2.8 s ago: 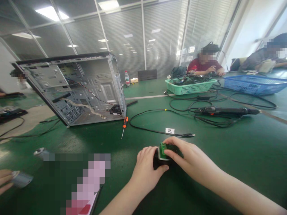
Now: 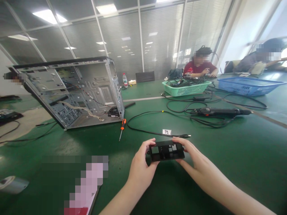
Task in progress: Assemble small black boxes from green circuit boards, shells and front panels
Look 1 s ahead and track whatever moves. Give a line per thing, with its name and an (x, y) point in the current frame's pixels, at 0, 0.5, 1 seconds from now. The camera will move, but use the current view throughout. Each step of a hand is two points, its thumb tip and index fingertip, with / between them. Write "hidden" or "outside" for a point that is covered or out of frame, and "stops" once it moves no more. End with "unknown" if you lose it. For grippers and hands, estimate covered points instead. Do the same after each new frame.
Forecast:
left hand: (157, 159)/(156, 145) (154, 147)/(155, 150) (150, 145)/(148, 164)
right hand: (180, 157)/(173, 141) (181, 149)/(175, 151) (179, 149)/(179, 164)

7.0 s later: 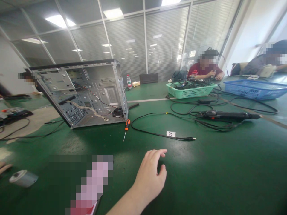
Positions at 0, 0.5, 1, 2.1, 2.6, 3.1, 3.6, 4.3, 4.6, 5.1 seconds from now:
black plastic box shell: hidden (221, 159) (170, 157) (175, 155) (175, 159) (171, 159) (173, 155) (172, 153) (173, 157) (173, 156)
green circuit board: hidden (221, 154) (168, 156) (174, 148) hidden hidden hidden hidden (171, 157) (172, 159)
left hand: (161, 166)/(168, 153) (168, 170)/(166, 146) (166, 167)/(161, 152) (166, 165)/(161, 149) (172, 162)/(161, 160) (154, 144)/(155, 164) (156, 145)/(159, 161) (160, 155)/(157, 147) (160, 166)/(161, 150) (157, 166)/(161, 152)

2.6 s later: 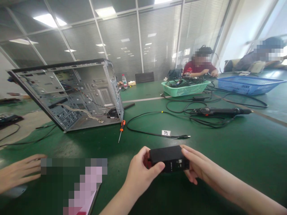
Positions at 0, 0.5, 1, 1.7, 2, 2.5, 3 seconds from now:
black plastic box shell: (169, 159) (165, 159) (166, 155) (165, 153) (167, 157) (167, 156) (168, 159)
left hand: (165, 162)/(155, 160) (147, 145)/(149, 165) (149, 146)/(153, 162) (154, 156)/(152, 147) (154, 167)/(154, 150) (151, 167)/(155, 152) (163, 170)/(159, 152)
right hand: (179, 149)/(176, 157) (177, 150)/(179, 171) (177, 149)/(174, 160) (175, 152)/(173, 146) (177, 165)/(171, 149) (174, 162)/(172, 150) (172, 163)/(172, 150)

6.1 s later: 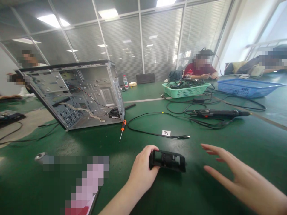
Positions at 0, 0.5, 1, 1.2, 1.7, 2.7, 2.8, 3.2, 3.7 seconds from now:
black plastic box shell: (168, 160) (165, 154) (168, 151) (168, 151) (168, 151) (164, 154) (165, 155) (166, 157) (169, 156)
left hand: (155, 166)/(159, 152) (149, 162)/(154, 148) (158, 160)/(154, 144) (159, 159)/(153, 143) (160, 158)/(155, 144) unknown
right hand: (201, 167)/(196, 146) (175, 163)/(172, 144) (177, 158)/(174, 143) (178, 158)/(175, 144) (178, 157)/(176, 144) (177, 150)/(177, 161) (176, 150)/(177, 161) (177, 151)/(182, 166) (177, 148)/(174, 159)

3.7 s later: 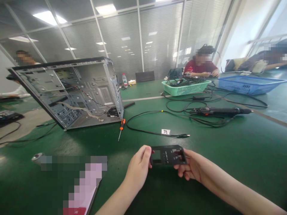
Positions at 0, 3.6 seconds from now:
left hand: (150, 146)/(155, 156) (152, 160)/(162, 156)

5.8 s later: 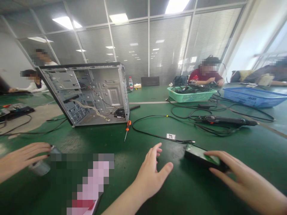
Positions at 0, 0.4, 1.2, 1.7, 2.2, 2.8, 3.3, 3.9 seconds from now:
black box with green circuit board: hidden (166, 155) (169, 150) (172, 152) (173, 159) (171, 159) (171, 156) (172, 157)
left hand: (168, 164)/(161, 145) (164, 160)/(156, 144) (166, 157)/(156, 143) (169, 159)/(161, 144) (157, 146)/(160, 163) (155, 145)/(160, 157) (164, 157)/(160, 147) (164, 166)/(162, 147)

